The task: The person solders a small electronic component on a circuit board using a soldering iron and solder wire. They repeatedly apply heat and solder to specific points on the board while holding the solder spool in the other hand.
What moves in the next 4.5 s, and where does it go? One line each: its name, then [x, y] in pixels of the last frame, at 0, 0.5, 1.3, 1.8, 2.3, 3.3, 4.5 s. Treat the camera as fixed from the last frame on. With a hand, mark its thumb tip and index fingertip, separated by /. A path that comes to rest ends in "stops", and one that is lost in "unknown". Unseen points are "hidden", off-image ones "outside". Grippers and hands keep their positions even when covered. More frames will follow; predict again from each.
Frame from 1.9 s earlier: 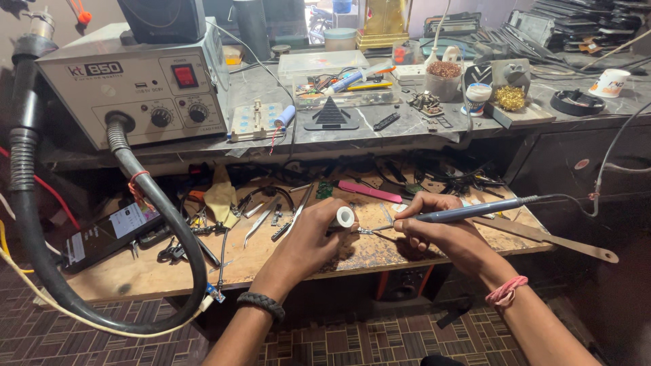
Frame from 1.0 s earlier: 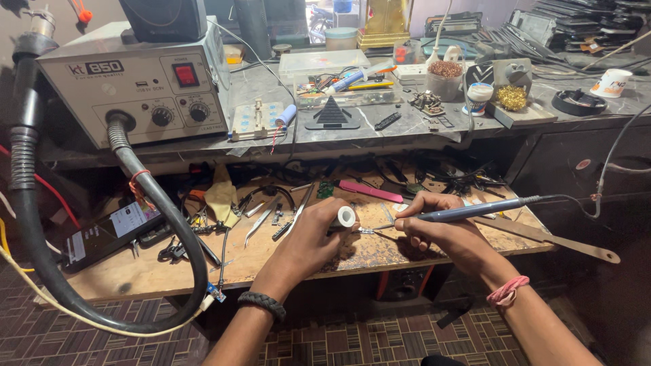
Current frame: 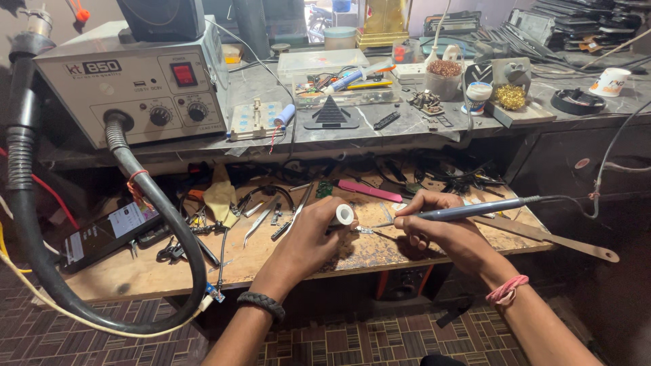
left hand: [353, 227]/[348, 220] [358, 234]/[347, 221] [358, 238]/[346, 218] [359, 243]/[349, 218] [351, 236]/[347, 218] stops

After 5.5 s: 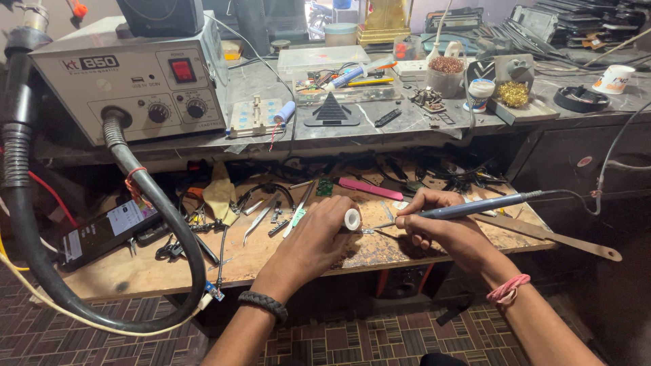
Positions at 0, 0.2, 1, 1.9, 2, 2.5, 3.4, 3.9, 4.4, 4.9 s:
left hand: [356, 234]/[349, 219] [357, 238]/[349, 219] [352, 234]/[351, 218] [355, 235]/[353, 217] [356, 236]/[353, 218] [355, 235]/[353, 218] [352, 235]/[349, 217] [354, 235]/[352, 218] [356, 231]/[345, 217] [355, 239]/[352, 232]

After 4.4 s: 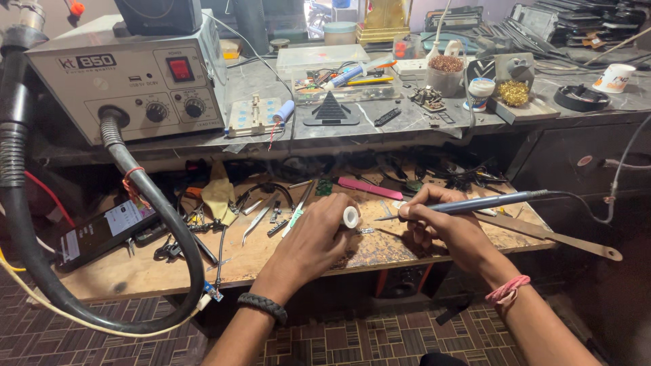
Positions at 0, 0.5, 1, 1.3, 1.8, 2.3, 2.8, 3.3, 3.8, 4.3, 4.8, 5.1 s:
white solder wire spool: [350, 217] [349, 229] [346, 215] [346, 219] [329, 205] [337, 219] [346, 233] [347, 239] [336, 228] stops
left hand: [355, 231]/[345, 216] [354, 239]/[351, 231] [349, 228]/[340, 216] [351, 232]/[344, 221] [341, 208]/[335, 211] [362, 232]/[339, 227] [371, 239]/[356, 229] [369, 239]/[359, 230] [361, 230]/[347, 226] [357, 233]/[353, 229] [353, 234]/[353, 227] [353, 234]/[353, 221]

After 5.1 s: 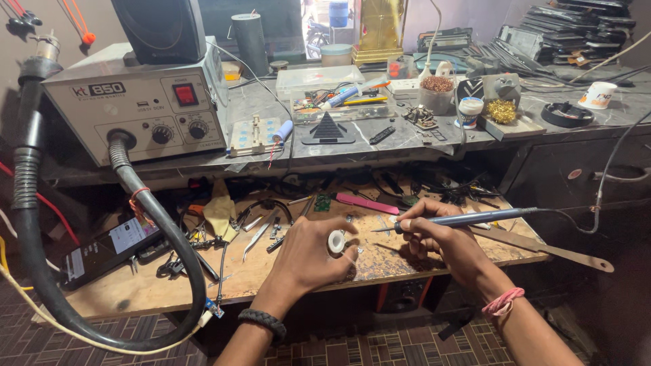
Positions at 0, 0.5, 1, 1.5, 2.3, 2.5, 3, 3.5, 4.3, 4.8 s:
blue-grey soldering iron: [455, 220] [455, 219] [455, 220] [455, 220] [454, 220] [452, 220] [452, 220] [451, 220] [447, 227] [445, 233]
white solder wire spool: [336, 241] [340, 225] [340, 237] [344, 228] [343, 229] [344, 228] [346, 231] [343, 234] [339, 238] [339, 239]
left hand: [351, 247]/[351, 234] [347, 239]/[337, 230] [349, 246]/[346, 239] [349, 230]/[338, 227] [343, 240]/[334, 233] [342, 244]/[335, 237] [345, 245]/[334, 234] [346, 245]/[336, 241] [346, 243]/[331, 249] [347, 244]/[333, 246]
right hand: [405, 222]/[404, 225] [405, 223]/[405, 227] [406, 223]/[405, 226] [405, 223]/[405, 227] [404, 223]/[404, 227] [404, 227]/[403, 229] [403, 226]/[401, 228] [403, 227]/[400, 229] [394, 241]/[395, 233] [393, 248]/[389, 236]

